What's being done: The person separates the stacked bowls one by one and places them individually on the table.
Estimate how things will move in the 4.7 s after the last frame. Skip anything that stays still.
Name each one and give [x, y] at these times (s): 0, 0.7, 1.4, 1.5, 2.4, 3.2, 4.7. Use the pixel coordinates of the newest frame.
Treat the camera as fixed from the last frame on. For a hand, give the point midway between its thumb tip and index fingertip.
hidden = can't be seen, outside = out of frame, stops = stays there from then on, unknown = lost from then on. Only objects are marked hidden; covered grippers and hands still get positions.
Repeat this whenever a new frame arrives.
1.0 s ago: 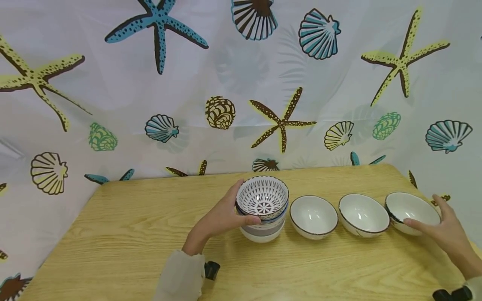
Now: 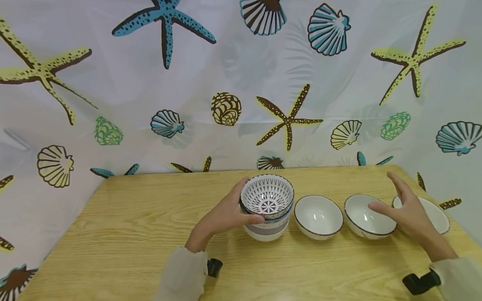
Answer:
right hand: [354, 182] [316, 181] [286, 178] [282, 179] [256, 188] [256, 189] [262, 187]

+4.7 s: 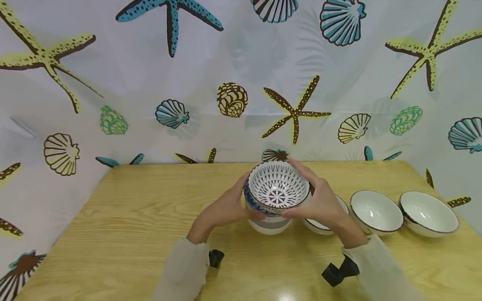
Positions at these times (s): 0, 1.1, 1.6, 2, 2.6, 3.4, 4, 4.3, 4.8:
white bowl with dark dash pattern: [278, 186] [288, 241] [279, 260] [276, 267] stops
right hand: [268, 180] [278, 230] [269, 244] [266, 248] [265, 253] [274, 240] [281, 216] [279, 207] [272, 193]

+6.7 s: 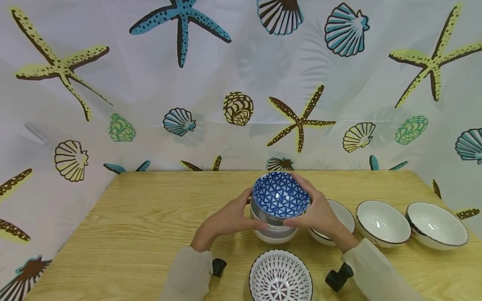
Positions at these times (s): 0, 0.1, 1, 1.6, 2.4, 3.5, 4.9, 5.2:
blue geometric patterned bowl: [281, 196] [282, 195] [305, 201] [331, 222] [348, 261] [352, 275] [344, 278] [344, 278]
right hand: [269, 191] [271, 191] [291, 196] [314, 214] [330, 245] [333, 254] [335, 247] [330, 239]

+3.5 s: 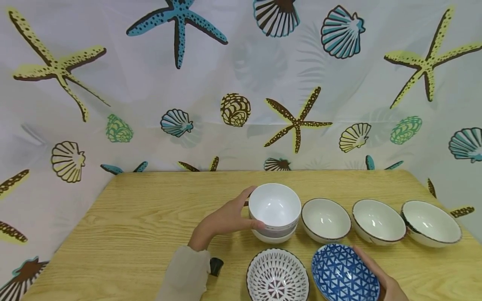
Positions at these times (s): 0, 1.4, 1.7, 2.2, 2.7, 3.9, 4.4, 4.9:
blue geometric patterned bowl: [346, 273] [338, 279] stops
right hand: [329, 254] [332, 247] [326, 238] [309, 209] [290, 195] [265, 199] stops

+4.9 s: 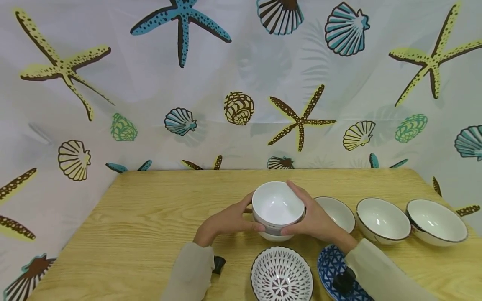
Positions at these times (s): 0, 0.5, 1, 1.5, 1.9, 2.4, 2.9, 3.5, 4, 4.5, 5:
bright white bowl: [278, 205] [278, 206] [278, 207] [279, 204] [285, 192] [293, 194] [310, 201] [340, 206] [369, 220] [391, 233] [412, 250]
right hand: [267, 198] [266, 199] [266, 199] [268, 196] [273, 188] [282, 189] [296, 195] [323, 200] [350, 213] [369, 224] [387, 238]

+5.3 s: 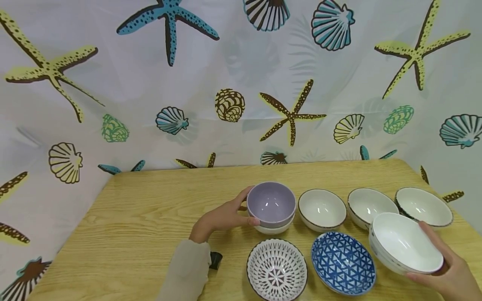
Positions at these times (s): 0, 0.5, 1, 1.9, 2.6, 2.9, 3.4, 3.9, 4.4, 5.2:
bright white bowl: [405, 245] [404, 253] [409, 260] [405, 260] [400, 258] stops
right hand: [382, 233] [380, 238] [387, 244] [384, 245] unknown

